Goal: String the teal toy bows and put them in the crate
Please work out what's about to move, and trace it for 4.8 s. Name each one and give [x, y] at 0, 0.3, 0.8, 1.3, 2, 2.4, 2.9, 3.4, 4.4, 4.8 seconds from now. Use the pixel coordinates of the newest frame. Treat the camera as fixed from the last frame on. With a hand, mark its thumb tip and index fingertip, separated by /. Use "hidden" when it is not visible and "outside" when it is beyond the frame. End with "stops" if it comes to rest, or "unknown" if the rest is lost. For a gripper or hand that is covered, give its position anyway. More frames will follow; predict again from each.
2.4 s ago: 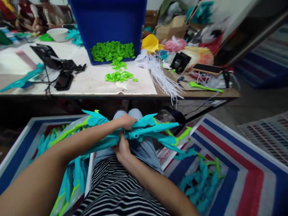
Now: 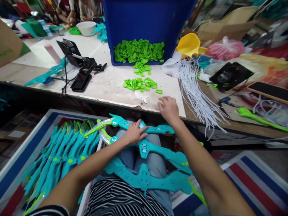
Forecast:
teal toy bow with green tips: [142, 127] [143, 128] [145, 129] [145, 130] [144, 132] [145, 130] [148, 132] [147, 132] stops
teal toy bow with green tips: [144, 148] [144, 148] [144, 148] [144, 148] [144, 148] [148, 152] stops
small green plastic cap: [159, 92] [159, 91] [161, 103] [147, 129] [145, 131] [147, 130] hidden hidden hidden hidden
small green plastic cap: hidden hidden hidden hidden hidden hidden hidden [155, 95] [149, 137] [148, 136]
left hand: [145, 134]/[146, 125] [145, 137]/[142, 120] [145, 133]/[146, 120] [146, 122]/[147, 126] [148, 128]/[146, 125] [146, 133]/[148, 126] [148, 136]/[144, 130] [150, 136]/[147, 131] [152, 130]/[147, 132] [152, 130]/[146, 132]
right hand: [158, 104]/[156, 102] [159, 93]/[158, 94] [164, 101]/[164, 100] [147, 131]/[144, 129] [144, 134]/[144, 122] [146, 141]/[148, 138] [152, 112]/[150, 113] [156, 94]/[154, 92] [148, 140]/[146, 137] [148, 139]/[146, 135]

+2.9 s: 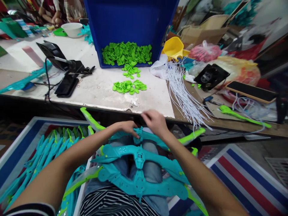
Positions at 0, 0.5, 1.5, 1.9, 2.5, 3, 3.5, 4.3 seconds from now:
teal toy bow with green tips: [139, 134] [138, 135] [139, 138] [139, 137] [140, 135] [135, 131] [135, 132] [131, 132]
teal toy bow with green tips: [140, 156] [140, 156] [140, 156] [140, 156] [140, 156] [140, 170] stops
small green plastic cap: hidden [144, 96] [139, 140] [139, 139] [140, 138] hidden hidden hidden
white string: hidden hidden hidden hidden hidden hidden [195, 129] [199, 145]
left hand: [139, 138]/[135, 133] [141, 139]/[138, 133] [143, 133]/[138, 134] [142, 133]/[137, 135] [140, 140]/[137, 134] [133, 140]/[139, 134] [135, 141]/[140, 136] [188, 158]/[193, 161]
right hand: [141, 115]/[139, 116] [145, 96]/[144, 94] [139, 143]/[137, 140] [139, 142]/[137, 138] [137, 139]/[142, 126] [145, 157]/[142, 158] [195, 135]/[194, 137] [205, 161]/[202, 161]

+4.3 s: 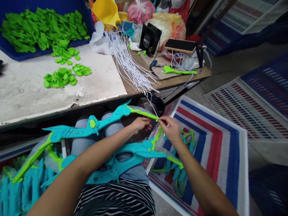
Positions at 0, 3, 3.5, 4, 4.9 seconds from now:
teal toy bow with green tips: [93, 125] [86, 128] [98, 136] [97, 131] [95, 123]
white string: [153, 109] [119, 128] [121, 133] [124, 140] [67, 137]
left hand: [150, 123]/[153, 123] [91, 154]/[87, 151] unknown
right hand: [159, 120]/[158, 121] [88, 128]/[79, 124] [94, 148]/[93, 149] unknown

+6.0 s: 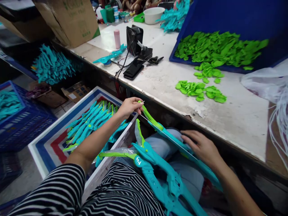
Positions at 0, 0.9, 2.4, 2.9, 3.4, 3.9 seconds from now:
teal toy bow with green tips: [185, 146] [169, 145] [190, 158] [193, 159] stops
white string: [173, 142] [141, 106] [139, 105] [197, 155] [199, 155] [196, 160]
left hand: [146, 102]/[143, 102] [139, 110]/[138, 109] [144, 104]/[141, 106] [141, 102]/[140, 104] [142, 106]/[144, 105] [147, 106]/[148, 110]
right hand: [179, 135]/[175, 133] [145, 100]/[148, 102] [141, 105]/[138, 103] [141, 104]/[138, 103] [147, 104]/[144, 107] [154, 104]/[151, 107]

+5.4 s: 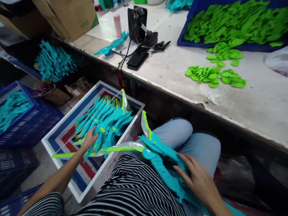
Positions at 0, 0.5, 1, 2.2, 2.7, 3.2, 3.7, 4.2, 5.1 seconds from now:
teal toy bow with green tips: [102, 129] [114, 130] hidden [132, 128] stops
teal toy bow with green tips: [180, 161] [186, 161] [195, 152] [187, 146] [188, 146] [190, 146] [187, 147] [190, 146] [187, 144]
small green plastic cap: hidden hidden hidden hidden hidden [256, 91] [273, 126] [238, 138] [192, 145]
left hand: [99, 132]/[98, 125] [112, 134]/[110, 128] unknown
right hand: [176, 165]/[176, 152] [178, 159]/[175, 146] [189, 150]/[185, 137] [210, 117]/[203, 115] [219, 95]/[219, 90] [256, 95]/[246, 97] [273, 130]/[267, 128] [234, 142]/[232, 136] [188, 146]/[193, 137]

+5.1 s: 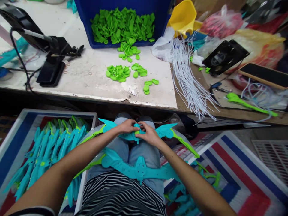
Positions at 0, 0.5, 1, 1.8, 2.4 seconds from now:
small green plastic cap: [155, 82] [154, 82] [163, 93] [138, 134] [138, 136]
left hand: [140, 129]/[138, 127] [137, 140]/[142, 129] [141, 133]/[135, 130] [144, 124]/[132, 128] [140, 134]/[134, 130]
right hand: [136, 135]/[136, 125] [154, 83]/[152, 83] [160, 91]/[159, 87] [137, 138]/[135, 134] [135, 136]/[138, 126]

